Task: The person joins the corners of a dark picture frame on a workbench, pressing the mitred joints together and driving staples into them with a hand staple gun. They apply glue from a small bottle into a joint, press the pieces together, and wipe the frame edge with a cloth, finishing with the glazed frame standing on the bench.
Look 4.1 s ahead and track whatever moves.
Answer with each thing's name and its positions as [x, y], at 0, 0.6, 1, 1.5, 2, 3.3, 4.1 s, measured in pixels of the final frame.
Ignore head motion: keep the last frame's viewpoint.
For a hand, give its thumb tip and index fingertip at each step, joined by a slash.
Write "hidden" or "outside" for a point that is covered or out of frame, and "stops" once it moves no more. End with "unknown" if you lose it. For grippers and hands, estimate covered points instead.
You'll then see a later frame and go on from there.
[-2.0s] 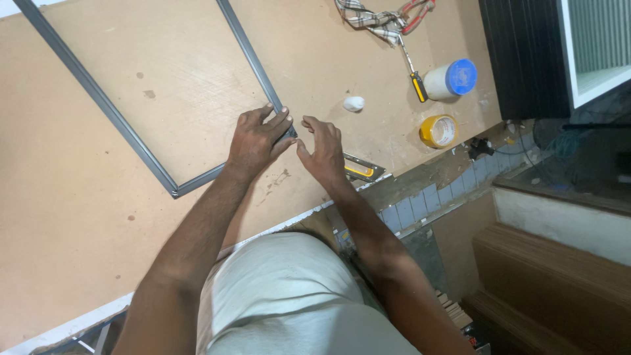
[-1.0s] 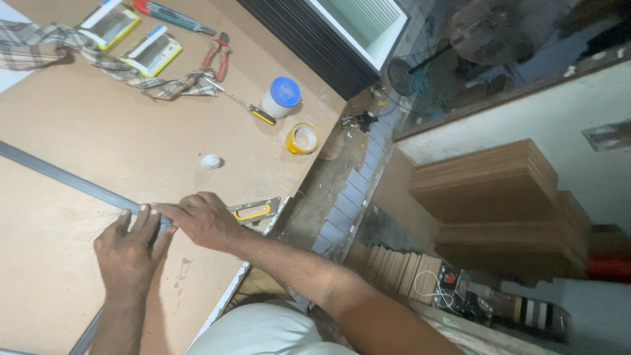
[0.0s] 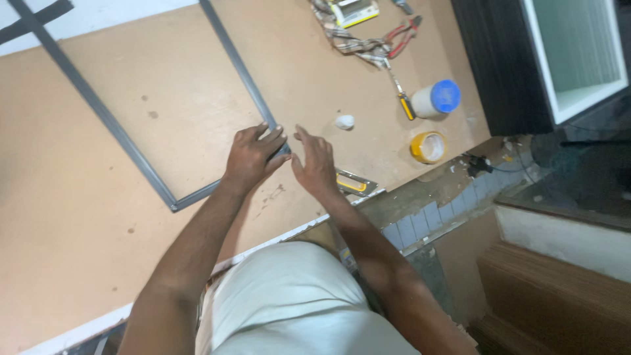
dark rectangular picture frame: [153, 79] [162, 91] [165, 91] [167, 94] [163, 87] [149, 100] [143, 127]
metal and yellow hand staple gun: [353, 183] [353, 183] [353, 183] [337, 180] [334, 178] hidden [355, 175]
left hand: [291, 156]/[286, 133] [283, 161]/[283, 138] [285, 161]/[282, 137] [275, 179]/[276, 135] [275, 171]/[271, 136] [81, 151]/[63, 128] [189, 238]/[182, 222]
right hand: [289, 152]/[295, 116] [294, 157]/[296, 117] [301, 161]/[303, 125] [327, 186]/[331, 157] [326, 192]/[332, 161] [204, 178]/[215, 171] [187, 19]/outside

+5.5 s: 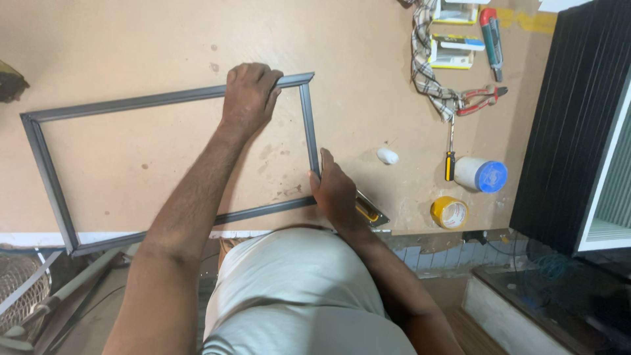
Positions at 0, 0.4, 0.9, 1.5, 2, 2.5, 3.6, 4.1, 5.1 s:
dark rectangular picture frame: [177, 161] [178, 152] [189, 137] [201, 130] [202, 130] [196, 134] [181, 154] [171, 166] [213, 174]
left hand: [282, 86]/[284, 72] [281, 87]/[280, 67] [298, 75]/[298, 61] [300, 80]/[300, 65] [301, 82]/[300, 68] [301, 79]/[301, 64] [184, 215]/[147, 212] [156, 207]/[133, 195] [333, 131]/[318, 119]
right hand: [309, 172]/[324, 145] [308, 154]/[327, 130] [307, 102]/[316, 82] [312, 101]/[319, 80] [311, 101]/[320, 81] [314, 79]/[320, 70] [317, 87]/[319, 82] [311, 101]/[312, 96] [321, 108]/[324, 103]

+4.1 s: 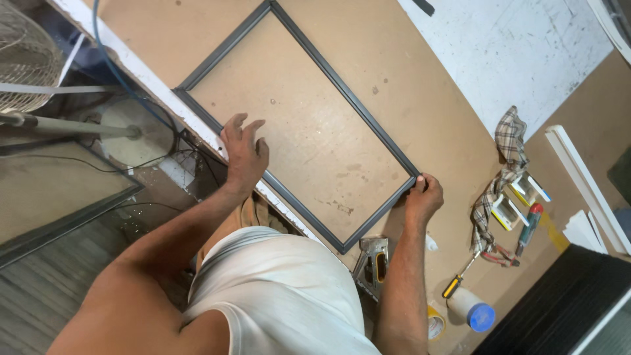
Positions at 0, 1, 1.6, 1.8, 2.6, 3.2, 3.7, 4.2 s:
dark rectangular picture frame: [301, 128] [315, 157] [327, 163] [328, 160] [334, 151] [334, 150] [336, 148] [341, 143]
left hand: [263, 143]/[263, 122] [416, 201]/[415, 185] [416, 199]/[420, 188] [415, 198]/[418, 187] [414, 197]/[415, 187] [412, 196]/[413, 186] [413, 196]/[414, 187] [424, 191]/[431, 174]
right hand: [421, 171]/[422, 169] [416, 180]/[419, 179] [419, 182]/[421, 180] [423, 179]/[422, 180] [422, 178]/[422, 181] [422, 178]/[421, 181] [421, 179]/[426, 181] [430, 176]/[434, 177]

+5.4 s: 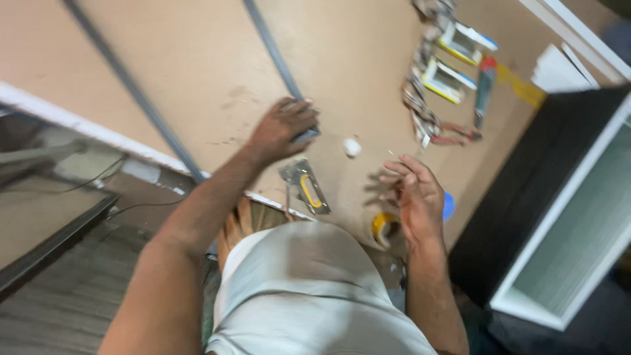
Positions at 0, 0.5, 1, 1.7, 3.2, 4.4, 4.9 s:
dark rectangular picture frame: [187, 64] [208, 72] [184, 58] [201, 76] [221, 98] stops
metal and yellow hand staple gun: [307, 187] [307, 187] [326, 186] [348, 177] [339, 147] [335, 146] [349, 151]
left hand: [311, 140]/[317, 120] [305, 151]/[312, 133] [300, 149]/[311, 119] [305, 145]/[312, 121] [310, 139]/[311, 124] stops
right hand: [405, 179]/[403, 162] [341, 217]/[351, 208] [314, 201]/[328, 191] [328, 190]/[350, 174] [325, 151]/[347, 154] [318, 146]/[337, 149] [333, 155]/[355, 158]

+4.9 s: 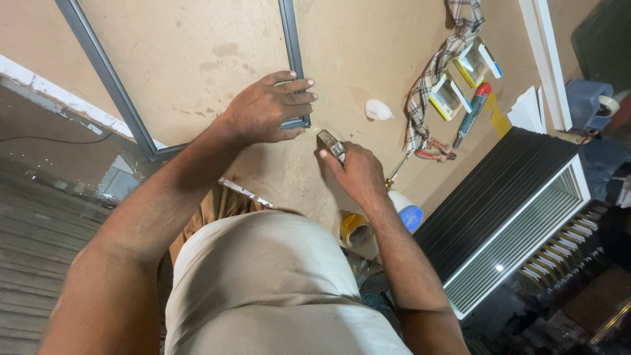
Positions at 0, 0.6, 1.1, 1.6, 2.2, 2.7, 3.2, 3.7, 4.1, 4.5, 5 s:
dark rectangular picture frame: [192, 49] [190, 49] [188, 46] [190, 46] [184, 39] [184, 6] outside outside outside outside outside
metal and yellow hand staple gun: [334, 147] [318, 135] [319, 134] [320, 135] [333, 147] [358, 167] stops
left hand: [297, 131]/[306, 110] [299, 128]/[305, 111] [300, 128]/[305, 111] [300, 129]/[305, 111] [297, 137]/[309, 106] [217, 155]/[210, 146] [92, 9]/outside [92, 10]/outside outside [26, 27]/outside [2, 99]/outside
right hand: [321, 153]/[342, 158] [308, 141]/[329, 148] [309, 139]/[328, 146] [309, 139]/[328, 147] [321, 151]/[340, 156] [308, 165]/[320, 159] [286, 68]/[304, 48] [289, 102]/[304, 80] [271, 129]/[284, 109] [198, 146]/[206, 136] outside

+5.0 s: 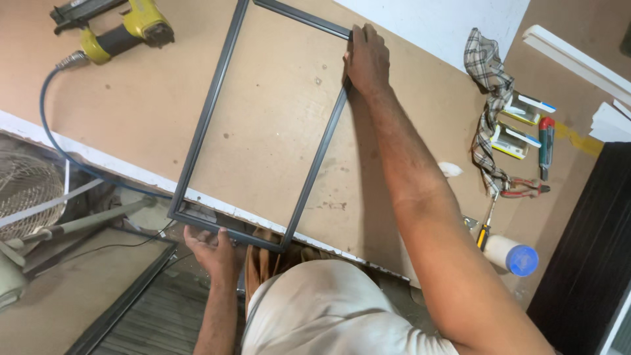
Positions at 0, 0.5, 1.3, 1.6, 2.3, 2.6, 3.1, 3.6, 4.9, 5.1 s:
dark rectangular picture frame: [268, 118] [244, 140] [268, 146] [280, 151] [282, 152] [281, 152] [278, 147] [263, 162] [300, 175] [299, 175]
left hand: [223, 228]/[186, 221] [144, 175]/[108, 145] [379, 140]/[388, 127] [381, 147]/[385, 138] [381, 148]/[382, 142] [382, 150]/[384, 145] [379, 166]/[378, 144] [373, 221]/[381, 199] [379, 212]/[374, 205] [377, 212]/[373, 206]
right hand: [335, 37]/outside [363, 156]/[374, 159] [372, 164]/[389, 150] [373, 175]/[386, 162] [371, 182]/[382, 170] [370, 183]/[383, 170] [401, 151]/[399, 139] [406, 173]/[403, 167] [390, 204]/[390, 199] [390, 203]/[389, 200]

